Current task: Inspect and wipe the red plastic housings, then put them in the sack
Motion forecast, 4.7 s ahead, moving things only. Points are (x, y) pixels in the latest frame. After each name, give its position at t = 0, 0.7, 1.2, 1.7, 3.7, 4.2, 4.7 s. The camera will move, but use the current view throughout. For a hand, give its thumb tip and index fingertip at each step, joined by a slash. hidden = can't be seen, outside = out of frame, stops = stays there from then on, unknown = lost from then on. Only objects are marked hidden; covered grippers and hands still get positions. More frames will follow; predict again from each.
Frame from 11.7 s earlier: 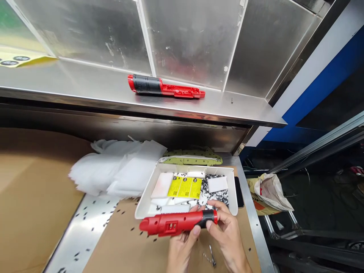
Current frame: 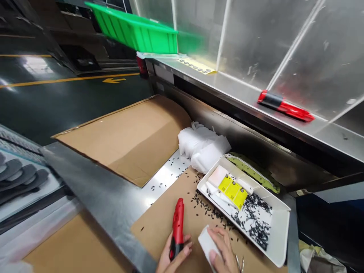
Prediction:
red and black plastic housing: (178, 230) (176, 215) (175, 208) (174, 210) hidden hidden (170, 221)
white sponge block: (209, 245) (175, 227) (176, 209) (173, 220) (181, 180) (172, 205) (171, 203)
right hand: (214, 251)/(208, 232) (173, 231)/(174, 214) (171, 223)/(171, 208) (171, 224)/(171, 209) (180, 188)/(179, 179) (171, 211)/(169, 198) (170, 213)/(164, 204)

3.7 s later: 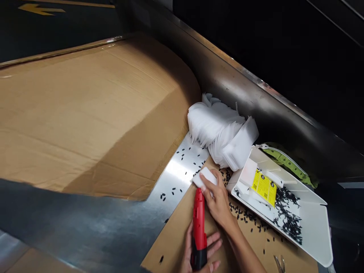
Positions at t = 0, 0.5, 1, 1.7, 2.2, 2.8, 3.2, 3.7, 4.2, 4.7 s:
red and black plastic housing: hidden hidden (198, 234) (196, 232) (188, 221) (189, 215) (185, 225) (187, 226) (191, 220) (191, 218)
white sponge block: (205, 180) (204, 221) (201, 216) (205, 196) (211, 196) (210, 189) (201, 222) (205, 219) (212, 205) (216, 204)
right hand: (205, 191)/(201, 178) (204, 229)/(196, 211) (202, 232)/(190, 219) (205, 211)/(198, 196) (211, 203)/(207, 188) (211, 202)/(206, 187) (205, 222)/(198, 206) (206, 226)/(199, 209) (205, 224)/(200, 205) (216, 207)/(214, 192)

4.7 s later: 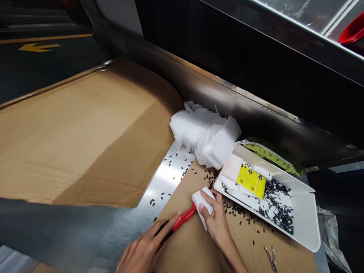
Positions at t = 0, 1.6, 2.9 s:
red and black plastic housing: (181, 221) (171, 248) (176, 234)
white sponge block: (203, 205) (186, 226) (201, 201)
left hand: (156, 242)/(176, 217) (167, 258)/(171, 239) (167, 267)/(175, 230)
right hand: (203, 208)/(201, 194) (189, 223)/(187, 206) (199, 212)/(200, 198)

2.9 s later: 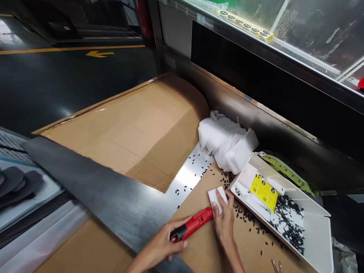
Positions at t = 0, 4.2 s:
red and black plastic housing: (195, 223) outside
left hand: (188, 248)/(193, 220) outside

